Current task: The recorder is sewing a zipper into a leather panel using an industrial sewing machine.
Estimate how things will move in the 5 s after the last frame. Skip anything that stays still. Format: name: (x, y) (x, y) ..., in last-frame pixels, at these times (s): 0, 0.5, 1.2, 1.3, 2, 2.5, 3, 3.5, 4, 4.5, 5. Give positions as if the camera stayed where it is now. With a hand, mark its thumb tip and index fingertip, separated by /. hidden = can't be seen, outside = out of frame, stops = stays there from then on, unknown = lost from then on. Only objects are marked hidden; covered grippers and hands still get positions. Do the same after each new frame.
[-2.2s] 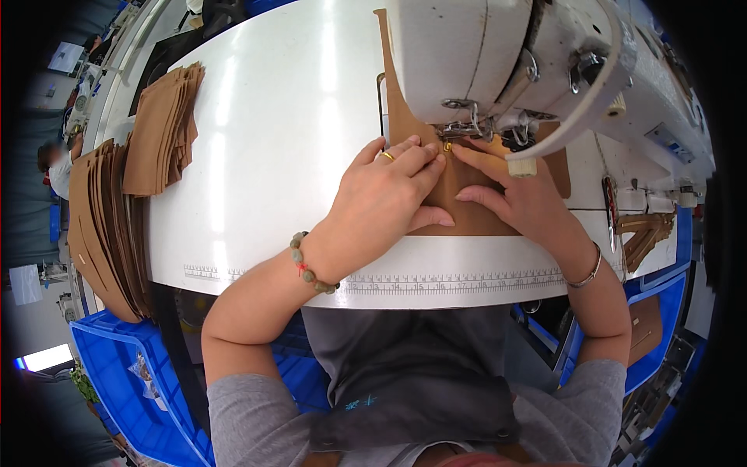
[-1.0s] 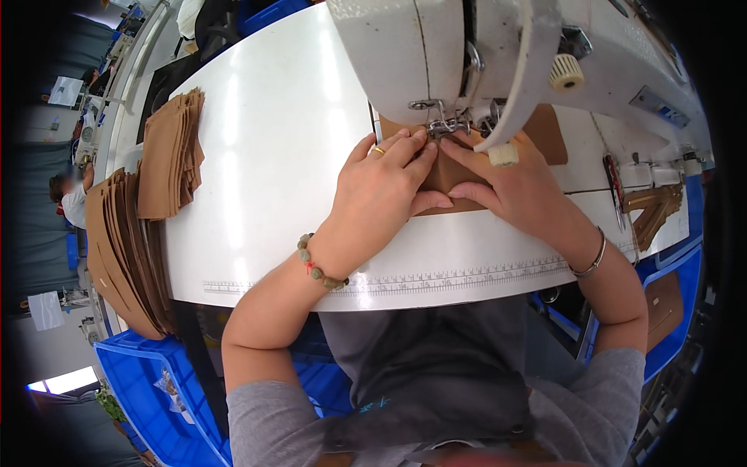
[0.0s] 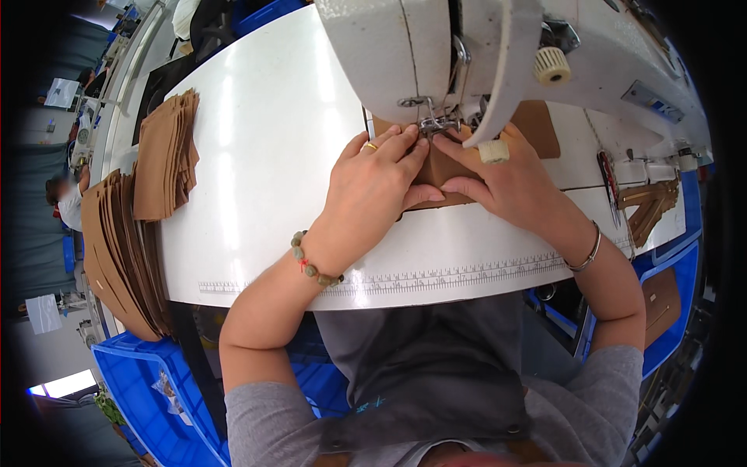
large brown leather panel with zipper: (451, 158) (455, 158) (492, 211) (493, 212) (490, 210) (493, 208) (493, 204) (488, 195) (491, 193) (509, 171) (523, 172)
left hand: (437, 197)/(422, 141) (425, 185)/(413, 139) (431, 217)/(412, 150) (433, 220)/(415, 149) (429, 214)/(411, 147) (434, 214)/(409, 143) (435, 209)/(409, 140) (434, 208)/(413, 135) (436, 208)/(413, 135) (415, 183)/(419, 135) (410, 192)/(420, 138)
right hand: (449, 187)/(440, 139) (448, 201)/(442, 147) (457, 213)/(451, 162) (454, 212)/(449, 157) (450, 209)/(452, 159) (449, 206)/(446, 153) (454, 192)/(457, 151) (504, 98)/(494, 92) (484, 145)/(510, 139) (349, 239)/(414, 105) (338, 267)/(357, 188)

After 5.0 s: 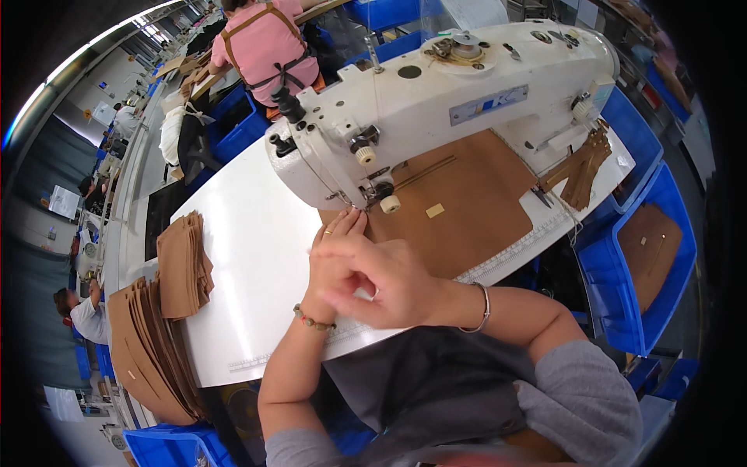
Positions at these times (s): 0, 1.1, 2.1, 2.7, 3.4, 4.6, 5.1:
large brown leather panel with zipper: (449, 208) (442, 296) (444, 290) (443, 288) (443, 289) (457, 312) (432, 325)
red and black thread snips: (542, 195) (524, 172) (456, 245) (405, 268) (426, 245) (470, 197) (555, 206)
left hand: (371, 255)/(366, 214) (383, 360)/(395, 339) (383, 280)/(357, 244) (382, 271)/(351, 234) (385, 268)/(352, 230) (398, 317)/(376, 312) (423, 348)/(402, 333)
right hand: (320, 300)/(314, 247) (529, 184)/(526, 167) (431, 253)/(409, 213) (398, 258)/(372, 211) (419, 256)/(419, 232) (478, 209)/(475, 198) (483, 322)/(484, 293)

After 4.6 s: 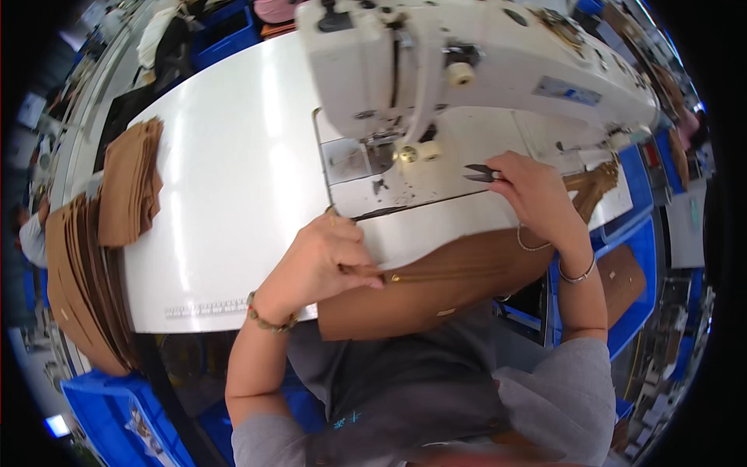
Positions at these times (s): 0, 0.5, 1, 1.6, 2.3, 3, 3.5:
large brown leather panel with zipper: (434, 290) (429, 302) (638, 278) (621, 281) stops
red and black thread snips: (488, 174) (560, 213) stops
brown zipper with gold teeth: hidden hidden hidden hidden hidden (600, 184) (493, 255)
left hand: (379, 286)/(355, 275) (407, 329)/(387, 308) (328, 238)/(289, 174) (276, 249)/(256, 205) (333, 181)/(335, 147) (326, 154)/(340, 130) (168, 159)/(162, 156)
right hand: (493, 189)/(493, 177) (471, 311)/(479, 281) (647, 301)/(649, 296) (592, 184)/(587, 170) (604, 181)/(598, 165) (627, 177)/(629, 166) (483, 231)/(477, 206)

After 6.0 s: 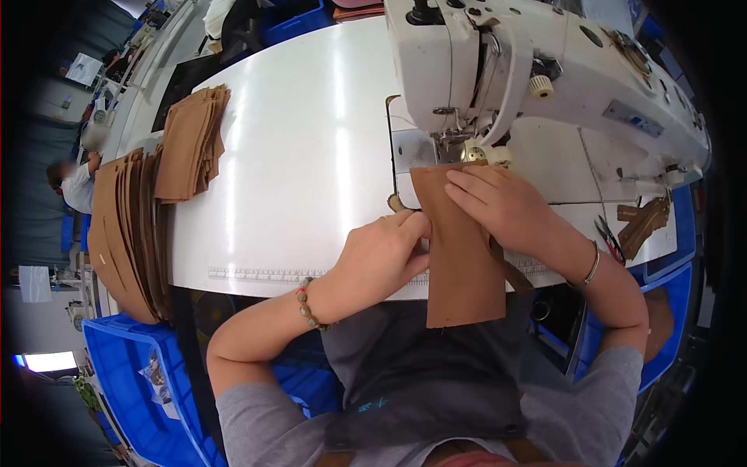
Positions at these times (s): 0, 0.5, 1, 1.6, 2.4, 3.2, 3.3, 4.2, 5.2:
brown zipper with gold teeth: (500, 259) (499, 255) (494, 256) (493, 250) (489, 266) (489, 266) (481, 288) (461, 222) (459, 222)
small brown rectangular fabric piece: (463, 248) (460, 241) (460, 244) (458, 239) (465, 220) (469, 224) (471, 223) (474, 226) (477, 228)
left hand: (420, 256)/(422, 236) (410, 201)/(429, 176) (421, 206)/(431, 175) (421, 196)/(435, 168) (424, 305)/(439, 280) (440, 231)/(440, 173) (440, 234)/(441, 175) (433, 242)/(435, 194) (434, 240)/(440, 178)
right hand: (478, 212)/(459, 190) (470, 205)/(460, 192) (470, 202)/(450, 184) (472, 192)/(452, 171) (470, 261)/(451, 240) (467, 324)/(452, 296) (475, 313)/(459, 285) (463, 217)/(455, 204) (461, 205)/(449, 180)

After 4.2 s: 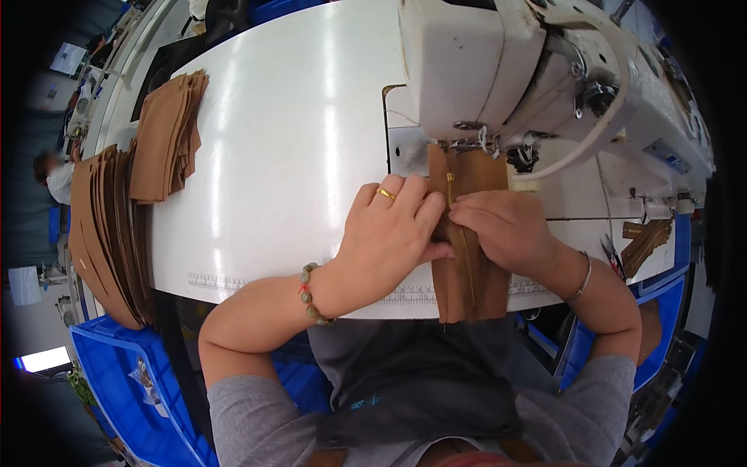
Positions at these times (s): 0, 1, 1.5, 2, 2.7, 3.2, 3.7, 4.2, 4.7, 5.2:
brown zipper with gold teeth: (461, 231) (458, 230) (456, 235) (454, 228) (457, 231) (463, 228) (462, 226) (461, 224) (452, 225) (447, 226)
left hand: (429, 252)/(435, 202) (430, 249)/(442, 184) (426, 247)/(440, 184) (425, 238)/(435, 177) (430, 245)/(441, 180) (438, 240)/(444, 176) (436, 239)/(444, 172) (433, 236)/(447, 170) (432, 261)/(455, 240) (427, 293)/(447, 272)
right hand: (464, 229)/(457, 215) (462, 214)/(451, 186) (459, 219)/(451, 187) (460, 217)/(451, 178) (465, 226)/(453, 180) (484, 221)/(459, 175) (470, 219)/(458, 175) (471, 217)/(460, 172) (483, 304)/(475, 280) (458, 322)/(451, 313)

